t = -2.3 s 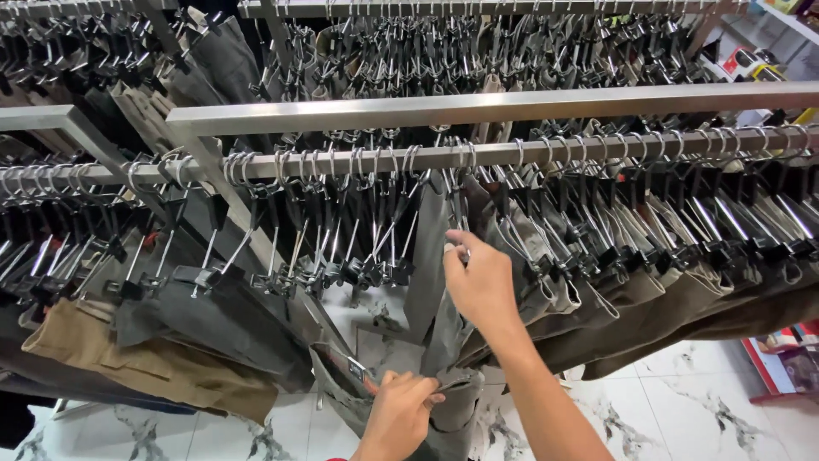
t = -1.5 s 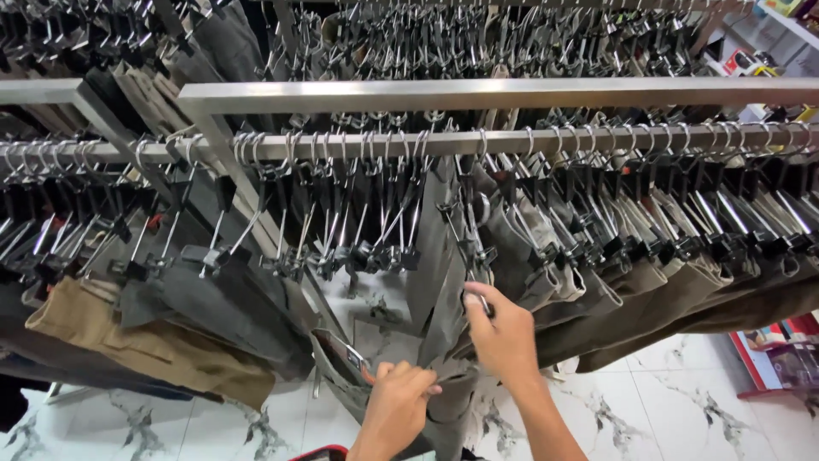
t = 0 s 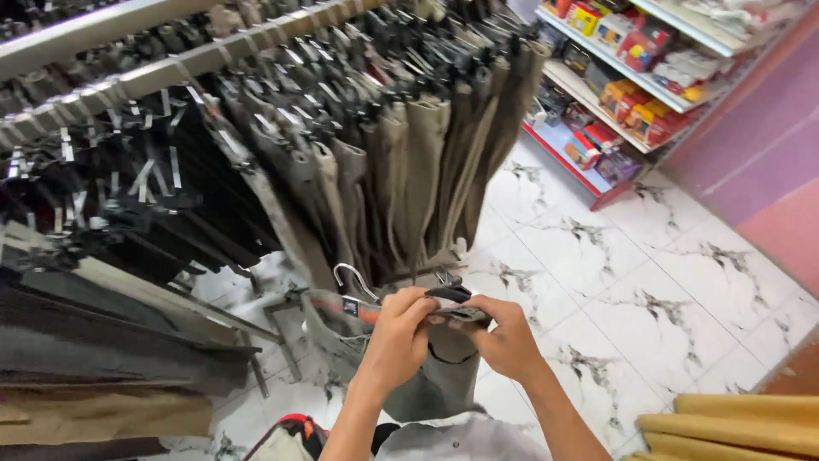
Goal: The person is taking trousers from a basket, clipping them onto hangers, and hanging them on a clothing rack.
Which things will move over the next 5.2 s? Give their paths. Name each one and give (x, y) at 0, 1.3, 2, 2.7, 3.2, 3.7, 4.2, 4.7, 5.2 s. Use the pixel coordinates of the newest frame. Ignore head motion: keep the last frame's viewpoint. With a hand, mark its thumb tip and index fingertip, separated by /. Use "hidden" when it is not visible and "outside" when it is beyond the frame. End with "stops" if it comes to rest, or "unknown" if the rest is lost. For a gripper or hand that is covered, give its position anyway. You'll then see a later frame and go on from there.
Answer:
olive-gray trousers: (435, 371) (520, 376) (512, 349) (521, 355) (518, 354) (497, 330) (490, 311) (484, 302) (476, 316)
black and metal clip hanger: (371, 297) (435, 301) (419, 289) (405, 320) (416, 328) (411, 314) (391, 272) (389, 264) (383, 273)
left hand: (423, 317)/(438, 311) (470, 274)/(478, 243) (481, 292)/(472, 247) (482, 313)/(474, 307) (477, 308)/(481, 309) (476, 289)/(472, 294) (432, 271)/(425, 243) (445, 259)/(449, 229) (446, 275)/(446, 239)
right hand: (455, 323)/(458, 321) (518, 329)/(510, 326) (520, 307)/(512, 300) (505, 316)/(515, 296) (507, 314)/(514, 288) (496, 280)/(494, 271) (480, 268)/(470, 262) (480, 266)/(469, 263) (471, 273)/(467, 272)

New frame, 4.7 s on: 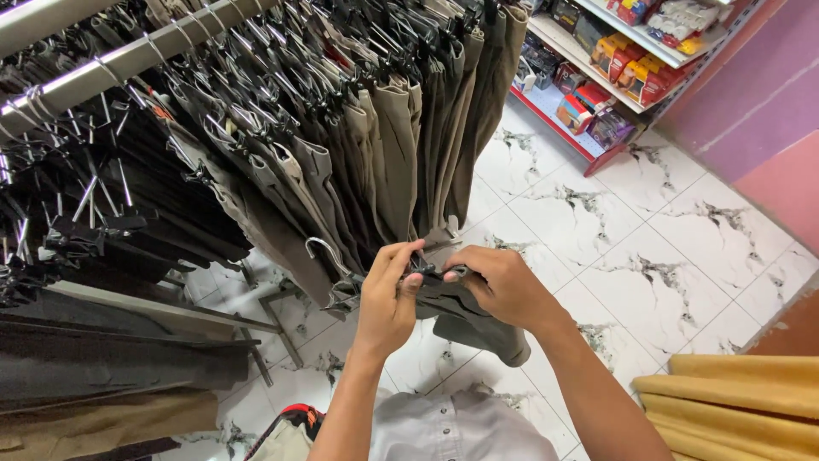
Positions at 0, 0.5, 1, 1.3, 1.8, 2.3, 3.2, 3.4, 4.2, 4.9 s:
olive-gray trousers: (461, 314) (453, 330) (450, 349) (449, 353) (449, 348) (459, 344) (470, 343) (466, 338) (452, 338) (458, 351)
black and metal clip hanger: (356, 282) (350, 293) (351, 315) (344, 322) (340, 320) (349, 310) stops
left hand: (416, 273)/(420, 238) (417, 291)/(417, 249) (410, 293)/(410, 248) (418, 289)/(405, 247) (399, 293)/(390, 258) (410, 307)/(408, 274) (427, 301)/(423, 305) (427, 300)/(424, 306) (416, 301)/(417, 303) (407, 310)/(407, 266)
right hand: (458, 272)/(445, 269) (447, 281)/(443, 280) (435, 294)/(432, 278) (429, 295)/(423, 283) (438, 298)/(437, 286) (452, 291)/(444, 287) (454, 303)/(454, 289) (455, 296)/(460, 282) (444, 287)/(442, 278) (440, 303)/(434, 298)

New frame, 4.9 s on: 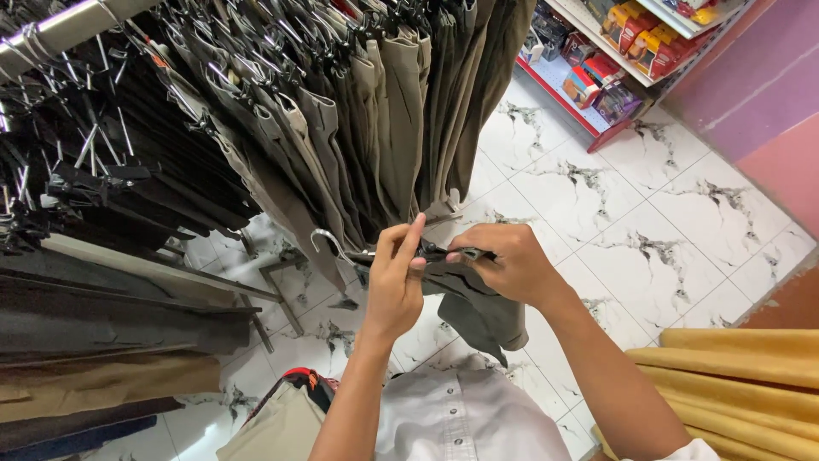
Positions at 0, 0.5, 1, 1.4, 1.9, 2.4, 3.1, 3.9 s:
olive-gray trousers: (467, 301) (457, 300) (461, 306) (470, 318) (460, 326) (450, 323) (450, 325) (491, 286)
black and metal clip hanger: (365, 261) (361, 265) (357, 261) (377, 255) (369, 256) (356, 262) (353, 269) (442, 249)
left hand: (418, 259)/(419, 217) (412, 252)/(430, 232) (430, 256)/(425, 229) (438, 258)/(429, 223) (352, 226)/(406, 217) (337, 232)/(385, 251) (349, 254)/(391, 257) (376, 266)/(350, 239)
right hand: (450, 255)/(445, 250) (451, 256)/(446, 253) (449, 258)/(444, 253) (443, 261)/(441, 251) (426, 263)/(423, 257) (436, 272)/(428, 267) (428, 264)/(416, 261) (528, 229)/(529, 216)

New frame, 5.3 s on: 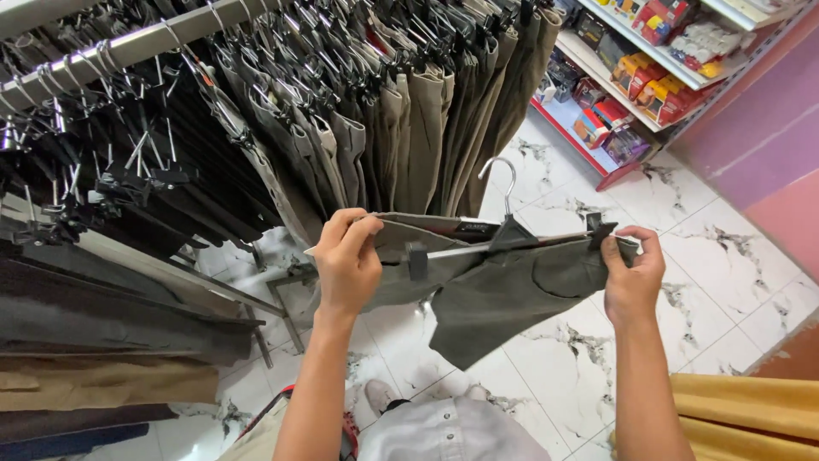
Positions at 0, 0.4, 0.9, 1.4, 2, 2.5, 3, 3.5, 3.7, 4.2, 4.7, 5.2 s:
olive-gray trousers: (493, 284) (467, 285) (420, 251) (409, 285) (428, 298) (433, 298) (436, 307) (451, 312) (454, 304) (462, 306) (464, 308) (464, 296)
black and metal clip hanger: (509, 237) (473, 243) (471, 242) (461, 234) (489, 247) (484, 249) (497, 266) (504, 265) (504, 255) (518, 247) (520, 252) (490, 256)
left hand: (359, 226)/(381, 226) (337, 221)/(360, 242) (365, 222)/(392, 239) (356, 236)/(380, 232) (368, 255)/(374, 262) (378, 256)/(377, 272) (406, 267)/(412, 269) (428, 280)/(434, 281) (432, 278)/(437, 282) (437, 281)/(447, 286) (440, 277)/(455, 275) (410, 254)/(420, 252)
right hand: (607, 235)/(620, 231) (571, 254)/(577, 233) (449, 240)/(447, 235) (405, 237)/(400, 214) (427, 239)/(417, 235) (454, 245)/(434, 227) (439, 223)/(432, 249) (465, 210)/(451, 252) (487, 209)/(461, 254) (498, 216)/(465, 250) (493, 224)/(465, 261) (503, 242)/(516, 232)

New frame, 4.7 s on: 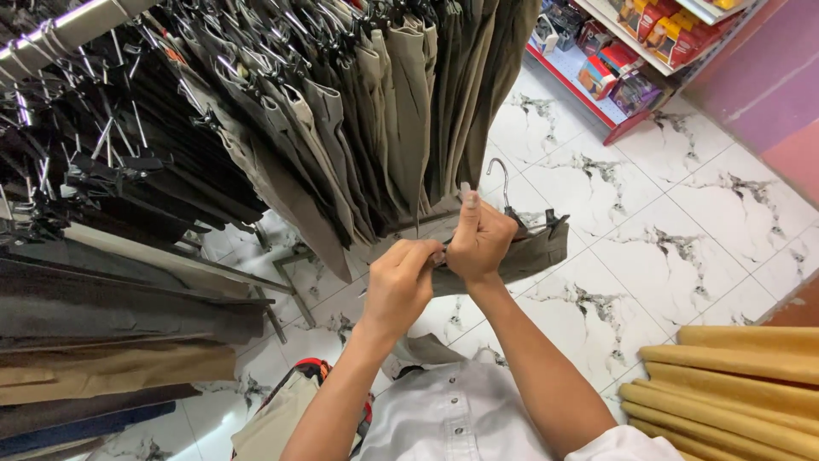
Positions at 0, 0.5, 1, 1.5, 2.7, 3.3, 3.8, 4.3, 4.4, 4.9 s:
olive-gray trousers: (454, 282) (454, 270) (441, 258) (466, 238) (455, 256) (462, 289) (482, 310) (481, 309) stops
black and metal clip hanger: (511, 220) (481, 225) (481, 217) (461, 186) (407, 200) (393, 242) (401, 256) (398, 259) (395, 258) (393, 273)
left hand: (428, 252)/(443, 249) (395, 229)/(404, 228) (372, 216)/(367, 213) (372, 233)/(371, 202) (410, 202)/(396, 212) (483, 243)/(466, 194) (491, 253)/(487, 213) (481, 255)/(473, 249) (482, 256)/(470, 249) (482, 258)/(465, 231)
right hand: (480, 192)/(454, 232) (493, 210)/(508, 198) (481, 220)/(483, 209) (463, 193)/(470, 179) (543, 203)/(540, 196) (496, 225)/(493, 224) (517, 234)/(516, 234) (519, 237)/(519, 238) (516, 238)/(518, 238) (508, 244)/(508, 245)

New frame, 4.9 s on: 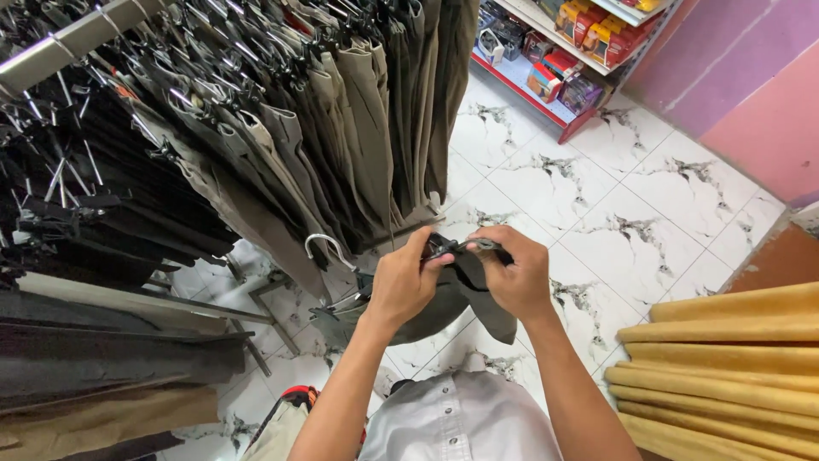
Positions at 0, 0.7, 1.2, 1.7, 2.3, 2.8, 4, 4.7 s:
olive-gray trousers: (450, 301) (454, 290) (452, 286) (458, 281) (366, 269) (438, 236) (403, 344) (424, 377)
black and metal clip hanger: (366, 282) (365, 276) (359, 271) (364, 262) (402, 228) (458, 178) (414, 287) (427, 285)
left hand: (449, 256)/(431, 234) (455, 253)/(437, 227) (450, 251)/(435, 226) (453, 246)/(440, 219) (506, 284)/(487, 268) (415, 339)/(405, 315) (384, 460)/(379, 448) outside
right hand: (470, 240)/(470, 241) (474, 239)/(473, 230) (462, 232)/(460, 237) (464, 237)/(463, 223) (403, 243)/(412, 231) (446, 192)/(439, 183) (420, 291)/(418, 292) (424, 295)/(412, 286)

